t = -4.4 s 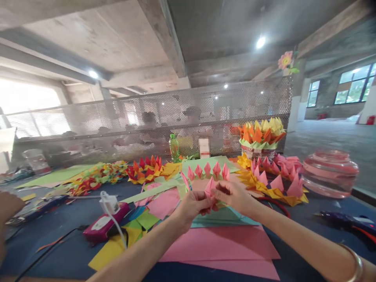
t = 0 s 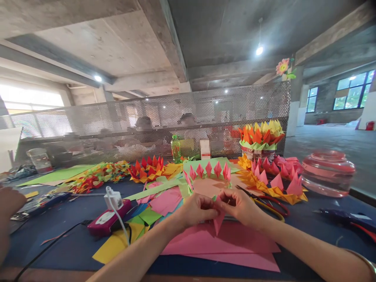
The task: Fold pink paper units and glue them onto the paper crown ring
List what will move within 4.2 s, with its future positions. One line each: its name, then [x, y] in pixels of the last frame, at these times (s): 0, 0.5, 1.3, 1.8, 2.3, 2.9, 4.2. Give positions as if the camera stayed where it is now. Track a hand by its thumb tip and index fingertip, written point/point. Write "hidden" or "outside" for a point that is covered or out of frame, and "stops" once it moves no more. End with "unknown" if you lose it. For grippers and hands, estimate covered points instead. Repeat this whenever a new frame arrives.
folded pink paper petal: [218, 218] [218, 212] [218, 214] [218, 210] [214, 210] [212, 198] [209, 197]
left hand: [222, 213]/[220, 215] [222, 213]/[220, 215] [223, 213]/[221, 218] [224, 216]/[221, 219] [219, 205]/[216, 211] [213, 193]/[213, 198] [213, 191]/[214, 194]
right hand: [212, 202]/[212, 201] [213, 200]/[214, 201] [214, 202]/[215, 203] [213, 202]/[213, 202] [212, 204]/[213, 203] [210, 211]/[214, 214] [210, 214]/[211, 216]

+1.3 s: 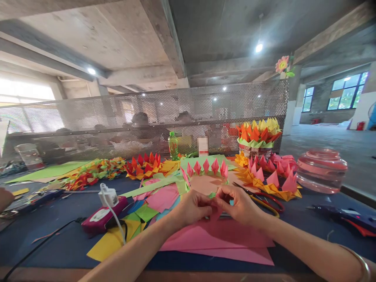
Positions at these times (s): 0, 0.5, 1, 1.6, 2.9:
folded pink paper petal: [215, 210] [215, 206] [211, 206] [209, 194] [207, 194]
left hand: [220, 209]/[218, 214] [221, 212]/[218, 216] [216, 202]/[213, 207] [211, 190]/[210, 195] [211, 188]/[211, 190]
right hand: [211, 199]/[212, 200] [210, 198]/[210, 199] [209, 201]/[210, 200] [207, 207]/[211, 211] [207, 211]/[208, 212]

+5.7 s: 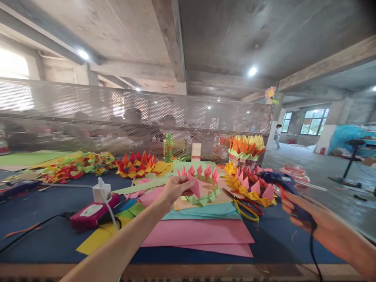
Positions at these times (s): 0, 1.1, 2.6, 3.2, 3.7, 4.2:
folded pink paper petal: [194, 186] [189, 184] [191, 187] [191, 187] [190, 184] [188, 182]
dark blue hot glue gun: [286, 186] [216, 191] stops
left hand: [195, 179]/[196, 179] [190, 176]/[190, 176] [192, 178]/[192, 179] [193, 177]/[194, 178] [191, 175]/[192, 176] [189, 173]/[189, 174]
right hand: [282, 193]/[283, 200] [209, 198]/[207, 195] [209, 199]/[208, 196] [208, 199]/[207, 197] [209, 199]/[209, 199] [209, 200]/[209, 201]

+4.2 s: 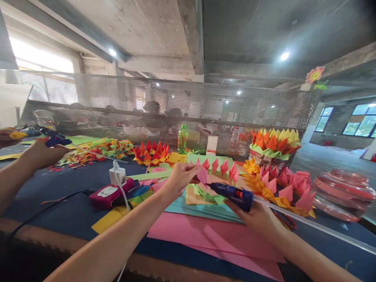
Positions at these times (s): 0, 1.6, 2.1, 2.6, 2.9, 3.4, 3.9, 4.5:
folded pink paper petal: [202, 175] [201, 173] [200, 172] [204, 177] [207, 184] [210, 186] [223, 171] [227, 172]
green paper crown ring with pink petals: [214, 180] [214, 180] [214, 180] [214, 180] [214, 180] [214, 180] [214, 180] [228, 189]
dark blue hot glue gun: [234, 193] outside outside [359, 238] [354, 239] stops
left hand: [204, 166]/[204, 167] [201, 162]/[202, 167] [203, 163]/[202, 170] [205, 167]/[205, 171] [210, 173]/[210, 175] [214, 177]/[213, 179] [199, 186]/[202, 180] [212, 201]/[207, 198]
right hand: [226, 199]/[226, 200] [370, 245]/outside outside [353, 228]/[368, 239] [232, 190]/[232, 192] [210, 187]/[208, 186] [222, 174]/[220, 171] [228, 172]/[226, 168]

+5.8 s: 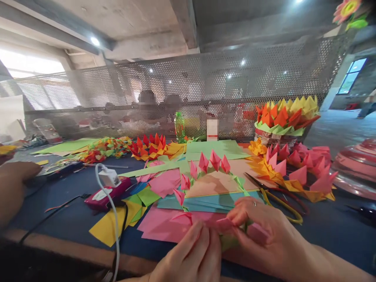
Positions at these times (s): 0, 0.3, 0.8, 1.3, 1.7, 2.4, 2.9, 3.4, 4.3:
left hand: [212, 257]/[217, 241] [214, 259]/[215, 242] [210, 245]/[216, 236] [212, 227]/[214, 219] [226, 228]/[216, 216] [222, 228]/[217, 215] [221, 226]/[217, 216] [219, 231]/[218, 219] [224, 226]/[222, 214]
right hand: [234, 228]/[235, 232] [233, 233]/[234, 234] [234, 233]/[234, 236] [230, 225]/[231, 233] [229, 224]/[232, 233] [227, 222]/[231, 232] [228, 226]/[234, 238] [228, 232]/[232, 241] [241, 240]/[220, 238]

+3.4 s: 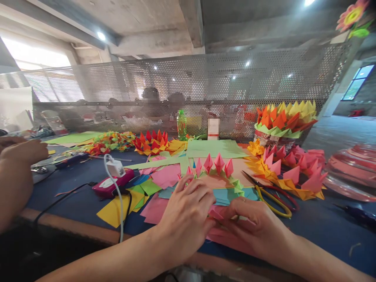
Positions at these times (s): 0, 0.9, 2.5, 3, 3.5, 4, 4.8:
folded pink paper petal: [217, 213] [217, 215] [227, 187] [227, 184] [227, 185] [227, 186] [227, 191]
green paper crown ring with pink petals: [212, 188] [213, 188] [213, 186] [214, 184] [216, 186] [216, 186] [220, 190]
left hand: [214, 219]/[214, 208] [219, 216]/[218, 204] [233, 179]/[225, 185] [231, 176]/[221, 178] [235, 177]/[225, 181] [233, 177]/[223, 181] [236, 181]/[222, 187]
right hand: [222, 219]/[225, 228] [233, 227]/[215, 223] [230, 202]/[239, 213] [231, 200]/[241, 211] [227, 202]/[233, 213] [223, 204]/[235, 215] [228, 207]/[232, 213]

